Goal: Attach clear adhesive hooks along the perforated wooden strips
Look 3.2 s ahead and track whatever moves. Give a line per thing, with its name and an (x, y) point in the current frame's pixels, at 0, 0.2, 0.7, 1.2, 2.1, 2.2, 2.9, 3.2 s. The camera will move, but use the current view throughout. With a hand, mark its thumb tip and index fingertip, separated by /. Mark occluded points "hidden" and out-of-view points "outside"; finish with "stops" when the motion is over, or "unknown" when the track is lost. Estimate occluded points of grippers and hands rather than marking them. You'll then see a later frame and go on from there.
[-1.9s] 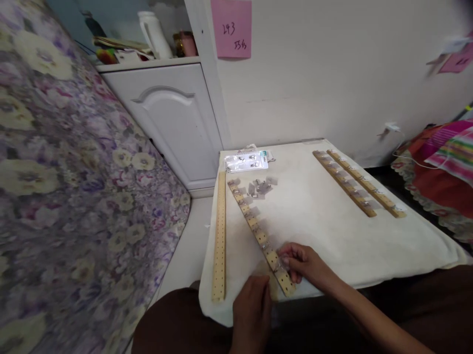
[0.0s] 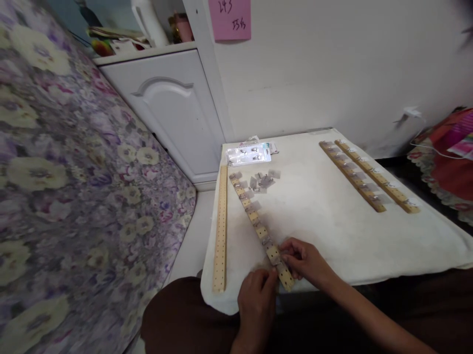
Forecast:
perforated wooden strip lined with hooks: (259, 226) (259, 226) (259, 226) (259, 226) (256, 226) (258, 226) (271, 234) (271, 236)
clear adhesive hook: (279, 259) (280, 260) (280, 260) (280, 260) (281, 264) (283, 264) (306, 272) (304, 276)
left hand: (270, 282)/(277, 270) (269, 283)/(276, 272) (266, 287)/(277, 271) (268, 285)/(276, 271) (264, 286)/(270, 277) stops
right hand: (283, 257)/(282, 253) (282, 258)/(282, 254) (282, 259)/(283, 257) (283, 258)/(282, 256) (288, 286)/(292, 279) (292, 285)/(296, 278) (312, 285)/(310, 281) (310, 292)/(311, 289)

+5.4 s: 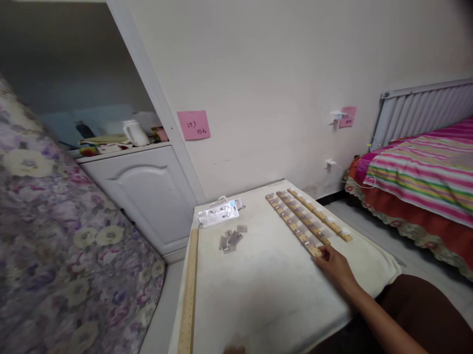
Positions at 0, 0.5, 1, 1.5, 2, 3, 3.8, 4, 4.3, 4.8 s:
pale perforated wooden strip: (189, 290) (189, 290) (189, 290) (196, 303) (220, 305) (223, 291) (222, 284) (221, 282) (218, 278) (218, 278)
right hand: (316, 257)/(318, 253) (317, 256)/(317, 254) (323, 258)/(324, 251) (325, 264)/(324, 257) (322, 266)/(321, 260) (273, 336)/(258, 308) unknown

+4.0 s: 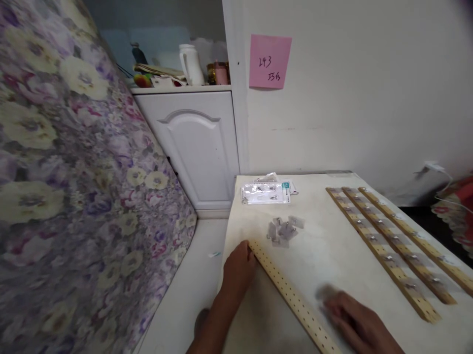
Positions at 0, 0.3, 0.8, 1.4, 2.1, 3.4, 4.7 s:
pale perforated wooden strip: (290, 295) (285, 286) stops
clear adhesive hook: hidden hidden (283, 235) (265, 252) (267, 252) (257, 248) (256, 248)
left hand: (251, 254)/(251, 245) (251, 256)/(249, 241) (252, 257)/(252, 244) (259, 249)/(263, 249) (269, 261)/(266, 249) (256, 256)/(252, 246) (255, 253)/(251, 246)
right hand: (334, 320)/(327, 320) (284, 248)/(280, 238) (288, 239)/(284, 242) (283, 254)/(272, 251) (283, 261)/(270, 259) (265, 243)/(263, 239) (266, 243)/(263, 240)

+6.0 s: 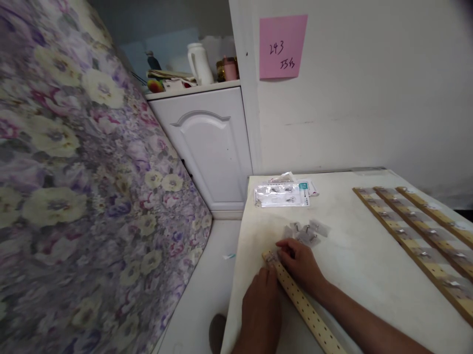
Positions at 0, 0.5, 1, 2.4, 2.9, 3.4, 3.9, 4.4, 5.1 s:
pale perforated wooden strip: (305, 307) (305, 307) (305, 307) (307, 321) (296, 315) stops
clear adhesive hook: hidden hidden hidden hidden hidden (288, 232) (293, 245) (282, 264) (278, 268)
left hand: (271, 284)/(276, 272) (273, 283)/(278, 274) (274, 282)/(279, 274) (273, 288)/(275, 273) (271, 285)/(273, 270) (270, 282)/(274, 273) (268, 278)/(274, 268) (277, 274)/(279, 262) (270, 276)/(269, 268)
right hand: (282, 252)/(277, 247) (290, 254)/(279, 246) (283, 262)/(273, 256) (315, 337)/(310, 313) (304, 326)/(303, 313) (293, 240)/(286, 232) (298, 243)/(295, 241) (287, 266)/(288, 253) (289, 265)/(286, 260)

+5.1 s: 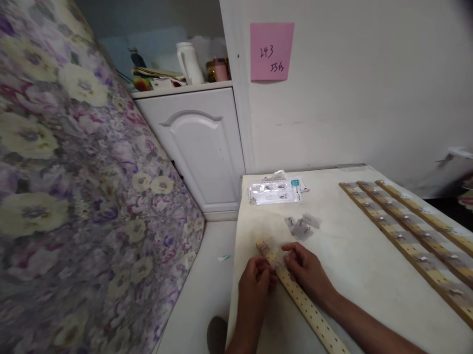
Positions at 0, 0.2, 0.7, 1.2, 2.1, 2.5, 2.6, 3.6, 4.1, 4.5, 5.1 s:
left hand: (269, 269)/(268, 262) (269, 272)/(270, 265) (264, 288)/(271, 268) (263, 293)/(273, 268) (263, 294)/(273, 269) (264, 294)/(273, 269) (265, 293)/(274, 269) (264, 293)/(274, 271) (264, 295)/(273, 270) (265, 292)/(273, 283) (269, 291)/(274, 286)
right hand: (287, 257)/(284, 252) (287, 257)/(284, 253) (288, 257)/(284, 253) (287, 257)/(285, 255) (287, 257)/(285, 255) (288, 257)/(285, 254) (287, 258)/(285, 255) (285, 258)/(284, 255) (287, 256)/(284, 251) (300, 266)/(301, 266) (313, 322)/(314, 313)

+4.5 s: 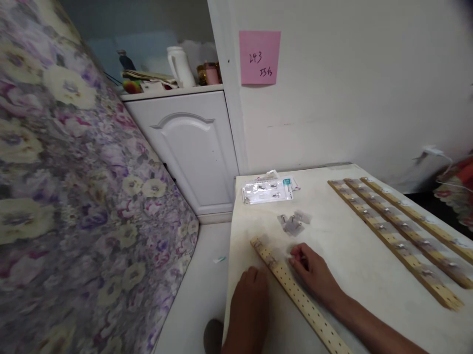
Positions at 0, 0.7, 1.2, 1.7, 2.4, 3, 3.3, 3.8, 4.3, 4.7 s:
pale perforated wooden strip: (295, 292) (295, 292) (290, 280) stops
clear adhesive hook: (259, 242) (258, 238) (258, 228) stops
clear adhesive hook: (272, 258) (270, 254) (268, 243) stops
clear adhesive hook: hidden hidden hidden (297, 222) (294, 248) (282, 270) (285, 269) (284, 269) (281, 263) (281, 258)
left hand: (260, 287)/(268, 278) (264, 285)/(268, 281) (264, 284)/(268, 279) (266, 279)/(270, 275) (283, 280)/(286, 267) (291, 286)/(293, 271) (296, 288)/(293, 262) (291, 283)/(286, 268) (281, 279)/(277, 260) (272, 280)/(273, 265)
right hand: (292, 260)/(293, 260) (305, 312)/(306, 303) (290, 292)/(296, 283) (306, 228)/(300, 220) (303, 250)/(300, 249) (296, 271)/(280, 267) (295, 268)/(282, 259) (294, 256)/(290, 253) (287, 259)/(286, 255) (285, 255)/(283, 251)

